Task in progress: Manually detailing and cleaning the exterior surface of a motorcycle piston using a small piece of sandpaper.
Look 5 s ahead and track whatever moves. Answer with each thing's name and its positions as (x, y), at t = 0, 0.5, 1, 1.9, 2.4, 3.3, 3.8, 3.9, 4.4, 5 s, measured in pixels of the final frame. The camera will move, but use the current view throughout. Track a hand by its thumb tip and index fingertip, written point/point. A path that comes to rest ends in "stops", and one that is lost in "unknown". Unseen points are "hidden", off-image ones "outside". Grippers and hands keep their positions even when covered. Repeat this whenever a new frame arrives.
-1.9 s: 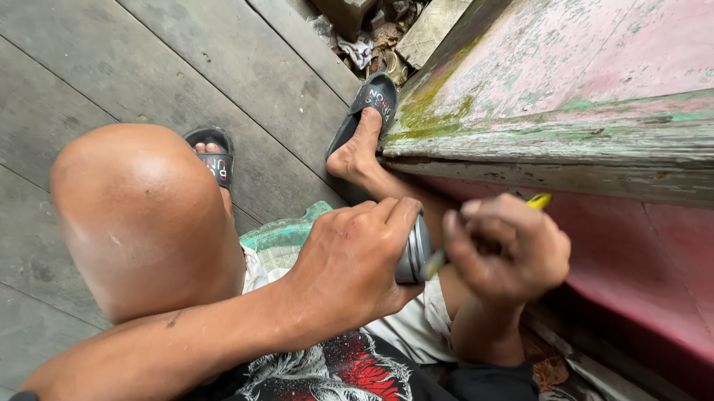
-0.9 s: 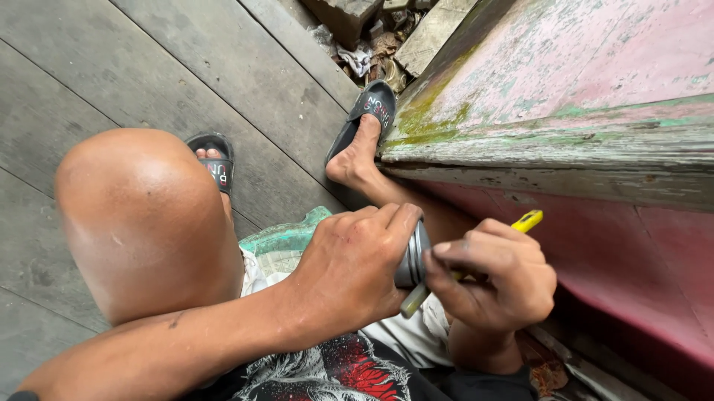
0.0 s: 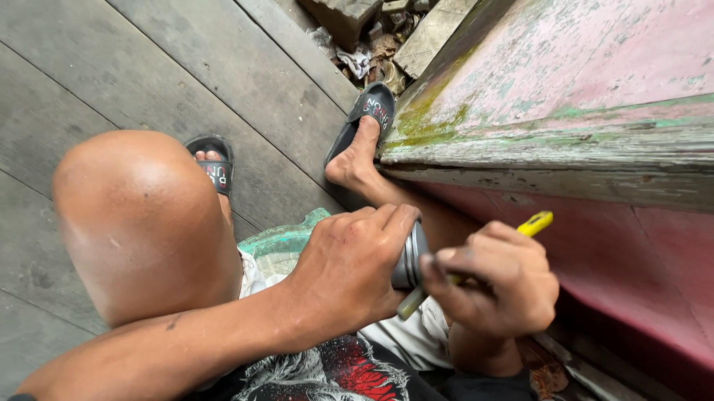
silver motorcycle piston: (408, 258) (413, 249) (417, 247) (409, 219) (421, 230) (427, 239) (407, 219) (415, 223) (408, 219) (426, 238)
yellow-handled tool with sandpaper tip: (472, 267) (500, 264) (474, 257) (455, 232) (470, 233) (475, 233) (449, 240) (457, 235) (449, 234) (475, 228)
left hand: (407, 275)/(399, 238) (439, 291)/(421, 214) (451, 288)/(439, 216) (470, 272)/(429, 176) (475, 287)/(433, 177) (479, 294)/(437, 180) (464, 272)/(419, 170) (476, 279)/(424, 172) (461, 266)/(415, 165) (475, 293)/(433, 182)
right hand: (421, 252)/(446, 254) (531, 233)/(527, 211) (477, 251)/(483, 211) (448, 260)/(469, 232) (468, 256)/(488, 235) (470, 259)/(489, 236) (447, 264)/(463, 242) (455, 255)/(473, 234) (445, 260)/(464, 236) (473, 249)/(494, 233)

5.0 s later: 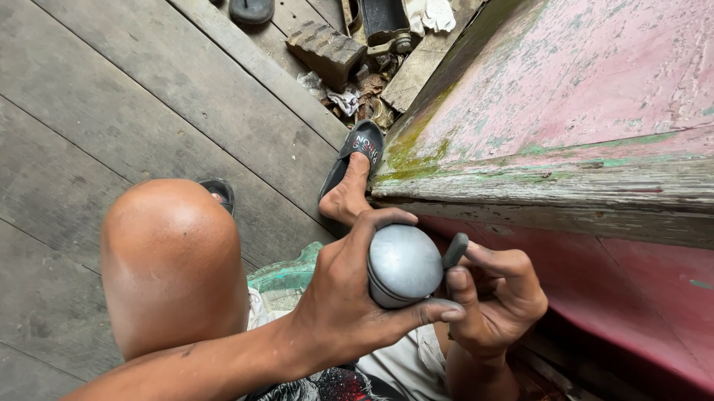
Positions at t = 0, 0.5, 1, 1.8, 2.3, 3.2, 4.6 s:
silver motorcycle piston: (404, 266) (397, 261) (395, 257) (399, 266) (387, 249) stops
yellow-handled tool with sandpaper tip: (454, 254) (447, 257) (443, 257) (450, 254) (436, 258) (434, 257) (435, 250)
left hand: (449, 313)/(408, 217) (445, 306)/(404, 212) (445, 301)/(400, 209) (450, 315)/(404, 217) (442, 290)/(391, 202) stops
right hand: (454, 274)/(471, 258) (449, 277)/(461, 259) (437, 284)/(459, 254) (452, 273)/(466, 258) (435, 284)/(448, 255) (435, 287)/(448, 262) (436, 273)/(447, 248)

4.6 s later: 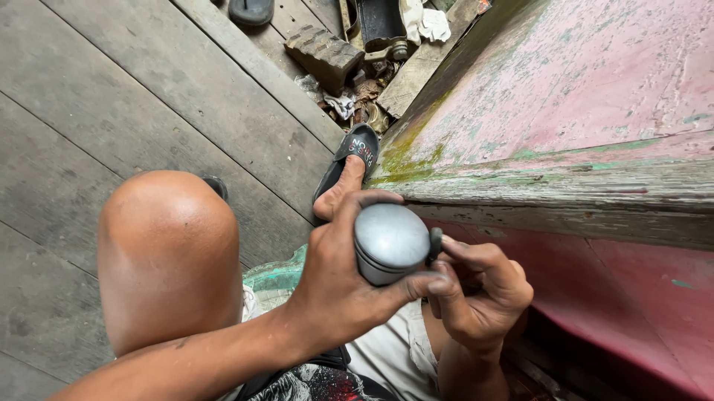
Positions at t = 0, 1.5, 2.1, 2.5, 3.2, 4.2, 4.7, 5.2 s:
yellow-handled tool with sandpaper tip: (434, 247) (447, 241) (443, 243) (441, 235) (443, 245) (445, 240) stops
left hand: (446, 287)/(398, 199) (449, 303)/(409, 210) (448, 294)/(405, 205) (447, 293)/(402, 204) (450, 295)/(402, 209) (451, 295)/(407, 210) (448, 289)/(403, 206) (451, 288)/(403, 204)
right hand: (434, 270)/(446, 246) (448, 262)/(459, 245) (446, 262)/(455, 244) (440, 258)/(454, 237) (444, 268)/(455, 245) (445, 271)/(462, 241) (440, 261)/(447, 241) (440, 261)/(452, 240)

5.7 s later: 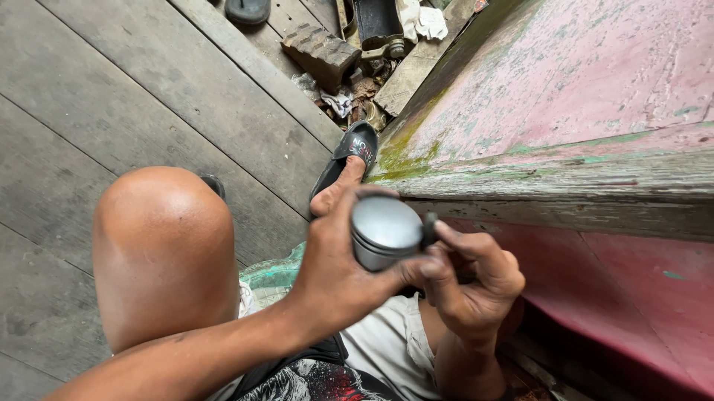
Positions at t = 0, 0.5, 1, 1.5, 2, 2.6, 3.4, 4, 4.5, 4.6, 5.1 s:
silver motorcycle piston: (385, 233) (382, 228) (387, 232) (391, 236) (396, 269) (378, 259) (391, 272) (403, 275) (403, 274) (405, 277) (407, 279)
yellow-handled tool with sandpaper tip: (428, 233) (424, 234) (428, 233) (438, 231) (474, 257) (439, 277) (451, 278) (465, 273) (457, 289) (468, 268) (468, 274)
left hand: (438, 272)/(398, 199) (433, 264)/(377, 169) (440, 270)/(397, 199) (443, 284)/(403, 201) (417, 280)/(420, 248) (404, 289)/(387, 213) (396, 296)/(401, 221) (391, 265)/(414, 226) (392, 265)/(414, 226) (396, 264)/(418, 227) (395, 270)/(422, 230)
right hand: (423, 260)/(439, 232) (420, 260)/(434, 238) (423, 260)/(440, 234) (436, 252)/(449, 234) (481, 258)/(471, 243) (403, 293)/(427, 263) (411, 304)/(444, 282) (434, 294)/(465, 277) (414, 320)/(448, 295) (445, 287)/(476, 274) (442, 293)/(472, 278)

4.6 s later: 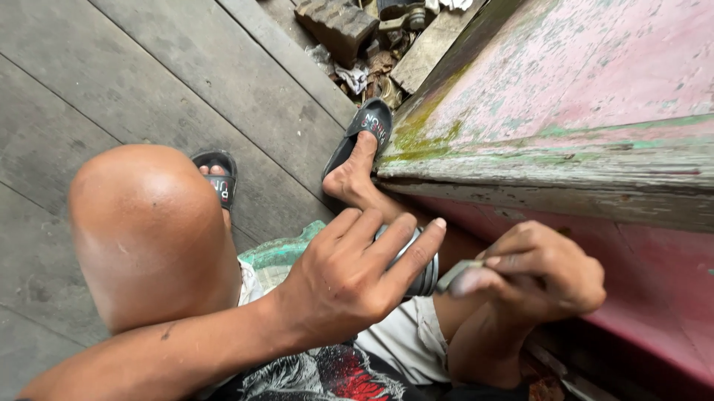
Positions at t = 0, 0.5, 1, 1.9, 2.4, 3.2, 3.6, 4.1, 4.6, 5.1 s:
yellow-handled tool with sandpaper tip: (486, 263) (486, 269) (474, 295) (474, 299) (493, 265) (490, 279) (496, 275) (473, 302) (491, 283) (482, 292)
left hand: (410, 257)/(436, 217) (409, 262)/(440, 221) (413, 266)/(440, 228) (415, 265)/(439, 231) (416, 267)/(441, 227) (421, 302)/(433, 226) (422, 298)/(430, 221) (417, 299)/(431, 225) (408, 275)/(434, 227) (416, 266)/(434, 233)
right hand: (461, 282)/(495, 269) (457, 288)/(490, 274) (451, 322)/(472, 307) (431, 349)/(473, 313) (471, 277)/(502, 268) (443, 316)/(486, 295) (456, 296)/(495, 281) (412, 342)/(460, 321) (455, 308)/(493, 293) (435, 327)/(481, 308)

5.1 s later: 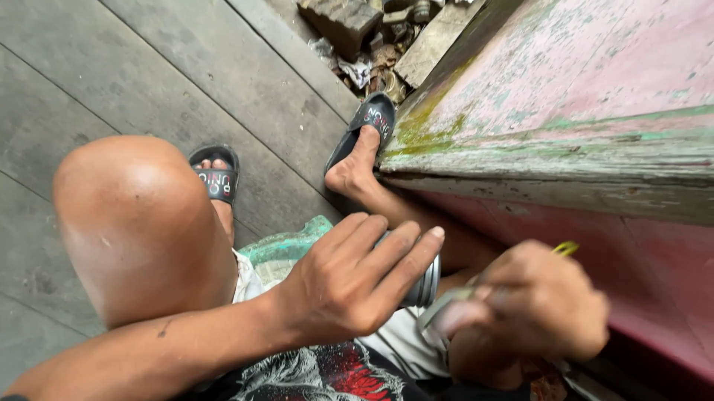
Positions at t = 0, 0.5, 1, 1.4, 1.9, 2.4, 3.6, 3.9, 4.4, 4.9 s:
silver motorcycle piston: (419, 282) (421, 281) (421, 280) (419, 279) (407, 275) (407, 270) (396, 268) stops
yellow-handled tool with sandpaper tip: (483, 290) (485, 291) (486, 286) (492, 278) (475, 292) (467, 297) (471, 278) (465, 295) (479, 260) (465, 278)
left hand: (415, 263)/(433, 229) (415, 263)/(435, 229) (414, 260)/(435, 223) (406, 270)/(434, 220) (418, 299)/(426, 223) (416, 300)/(423, 217) (409, 304)/(416, 237) (410, 305)/(418, 232) (414, 302)/(416, 228) (403, 303)/(416, 225)
right hand: (434, 325)/(481, 307) (438, 317)/(482, 306) (443, 312)/(485, 299) (456, 302)/(493, 283) (427, 344)/(468, 309) (415, 345)/(455, 310) (434, 313)/(469, 287) (423, 339)/(459, 305) (445, 270)/(481, 260) (419, 318)/(459, 286)

